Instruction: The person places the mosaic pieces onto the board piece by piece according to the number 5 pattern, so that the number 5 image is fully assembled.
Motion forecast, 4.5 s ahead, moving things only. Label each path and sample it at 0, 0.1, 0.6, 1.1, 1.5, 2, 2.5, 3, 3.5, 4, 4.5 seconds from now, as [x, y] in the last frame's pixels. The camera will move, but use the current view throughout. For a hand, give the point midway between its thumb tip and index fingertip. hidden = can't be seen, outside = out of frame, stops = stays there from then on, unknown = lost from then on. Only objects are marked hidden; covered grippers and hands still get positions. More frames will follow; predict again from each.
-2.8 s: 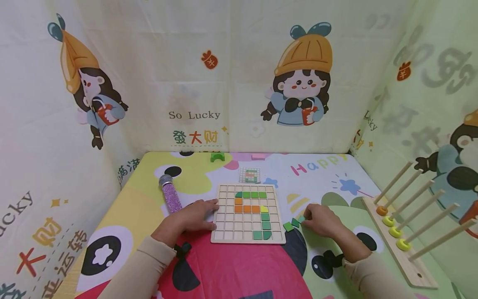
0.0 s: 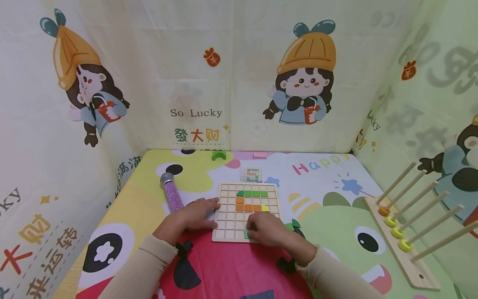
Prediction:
dark teal quarter-circle mosaic tile: [296, 224] [296, 224] [295, 223] [295, 222] [295, 222] [294, 222] [289, 218] [269, 216] [243, 226] [237, 233] [238, 234]
right hand: [249, 236] [249, 236] [260, 228] [292, 225] [295, 227] [296, 227] [290, 221] [268, 218] [243, 228] [237, 234] [239, 237]

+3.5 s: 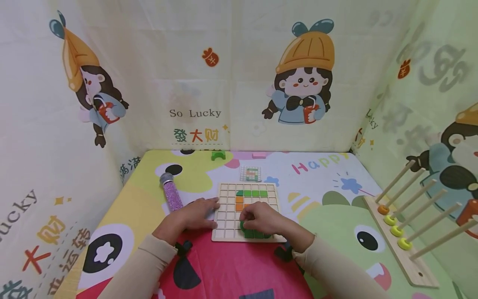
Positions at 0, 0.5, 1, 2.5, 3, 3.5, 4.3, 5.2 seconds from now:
bright green square mosaic tile: [288, 226] [288, 226] [288, 226] [289, 227] [281, 217] [259, 217] [241, 223] [240, 225]
right hand: [243, 227] [236, 234] [238, 237] [291, 231] [283, 219] [260, 217] [242, 225] [242, 224]

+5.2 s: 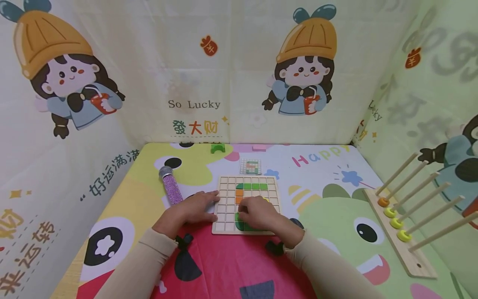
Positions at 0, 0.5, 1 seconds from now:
right hand: [240, 216] [274, 214] [275, 215]

